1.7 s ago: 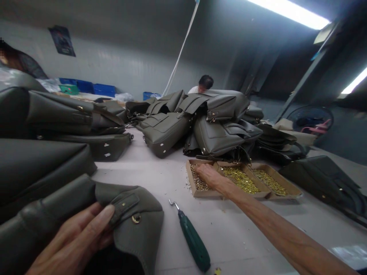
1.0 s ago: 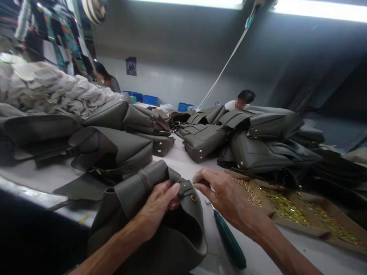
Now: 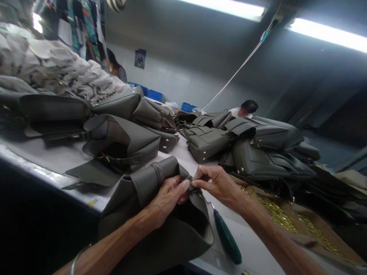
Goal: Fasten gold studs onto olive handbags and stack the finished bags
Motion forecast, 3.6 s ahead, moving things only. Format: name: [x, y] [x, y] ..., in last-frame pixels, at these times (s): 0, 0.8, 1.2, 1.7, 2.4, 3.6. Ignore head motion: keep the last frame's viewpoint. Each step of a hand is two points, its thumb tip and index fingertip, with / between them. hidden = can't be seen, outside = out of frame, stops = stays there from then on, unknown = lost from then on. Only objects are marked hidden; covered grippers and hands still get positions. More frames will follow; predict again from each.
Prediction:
olive handbag: [155, 214] [164, 209] [160, 210] [162, 205] [170, 212] [182, 195]
small gold stud: [191, 182] [188, 175] [191, 178] [192, 177] [192, 176] hidden
left hand: [193, 179]/[189, 190] [190, 176]/[187, 185] [190, 175]/[188, 185] [191, 175]/[191, 184] [190, 175]/[187, 185] [187, 187]/[182, 189]
right hand: [193, 183]/[197, 186] [191, 175]/[192, 179] [196, 176]/[193, 171] [190, 176]/[194, 182] [195, 173]/[193, 176] [189, 178]/[192, 180]

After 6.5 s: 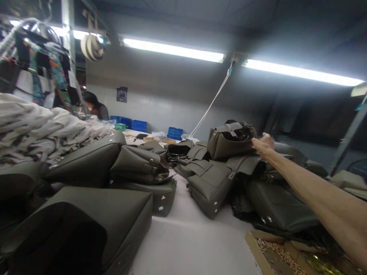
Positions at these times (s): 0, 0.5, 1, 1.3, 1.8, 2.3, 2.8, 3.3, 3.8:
olive handbag: [231, 142] [215, 151] stops
right hand: [248, 137]/[252, 136] [214, 156]/[205, 149] outside/[158, 268] unknown

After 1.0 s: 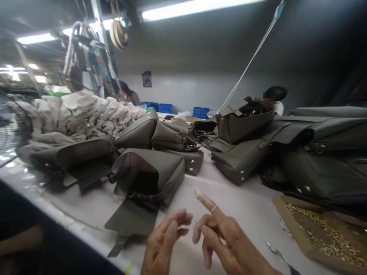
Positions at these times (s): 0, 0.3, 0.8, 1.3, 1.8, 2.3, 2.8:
left hand: [175, 220]/[185, 215] [196, 242]/[209, 233] [196, 269]/[213, 260] outside [196, 268]/[212, 255] outside [201, 260]/[208, 243]
right hand: [202, 222]/[195, 192] outside/[189, 234] outside/[193, 254] unknown

